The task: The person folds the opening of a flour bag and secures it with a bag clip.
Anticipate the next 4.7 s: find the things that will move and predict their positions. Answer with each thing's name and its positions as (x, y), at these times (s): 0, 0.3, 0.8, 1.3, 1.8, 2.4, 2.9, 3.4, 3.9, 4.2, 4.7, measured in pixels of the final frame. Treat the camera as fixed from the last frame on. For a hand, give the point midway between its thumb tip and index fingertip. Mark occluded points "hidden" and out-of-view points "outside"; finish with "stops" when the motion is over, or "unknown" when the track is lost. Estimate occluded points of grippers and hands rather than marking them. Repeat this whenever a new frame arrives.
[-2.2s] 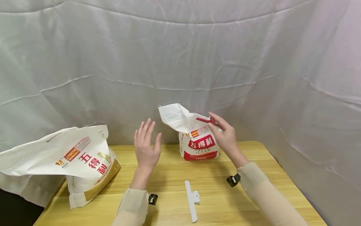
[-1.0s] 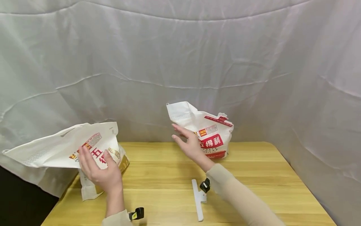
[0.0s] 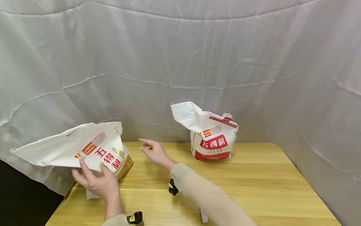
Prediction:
white and gold flour bag: (100, 157) (100, 156) (100, 156) (99, 156) (103, 156) (114, 152) (125, 149) (133, 146) (144, 144) (152, 143) (156, 143)
left hand: (93, 161) (93, 161) (97, 159) (105, 157) (107, 157) (118, 155) (128, 153) (136, 152) (146, 150) (153, 150) (156, 149)
right hand: (141, 144) (133, 144) (123, 146) (120, 148) (123, 149) (133, 148) (142, 147) (149, 149) (158, 150) (164, 152) (169, 154)

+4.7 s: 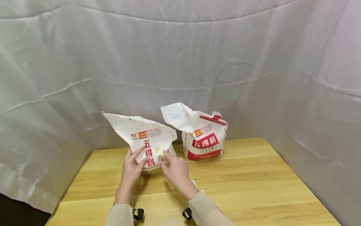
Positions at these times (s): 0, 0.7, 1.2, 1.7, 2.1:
left hand: (148, 153) (134, 147) (131, 136) (136, 126) (143, 121)
right hand: (163, 156) (170, 154) (175, 144) (175, 136) (173, 131)

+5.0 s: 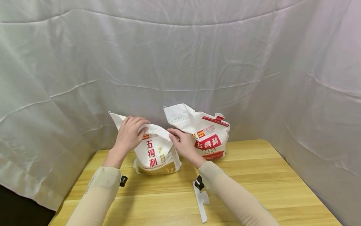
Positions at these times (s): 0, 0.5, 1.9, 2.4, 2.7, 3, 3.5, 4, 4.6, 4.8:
right hand: (169, 132) (169, 132) (170, 133) (176, 137) (180, 143) (185, 150) (194, 164) (200, 181) (204, 195) (204, 197)

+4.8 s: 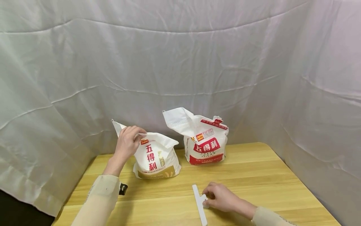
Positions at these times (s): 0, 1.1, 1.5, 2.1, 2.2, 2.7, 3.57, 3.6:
white and black bag clip: (201, 203) (196, 191) (192, 178) (184, 164) (182, 163) (180, 158) (173, 149) (172, 148)
right hand: (203, 200) (199, 187) (195, 176) (186, 163) (184, 162) (181, 153) (176, 144) (175, 144)

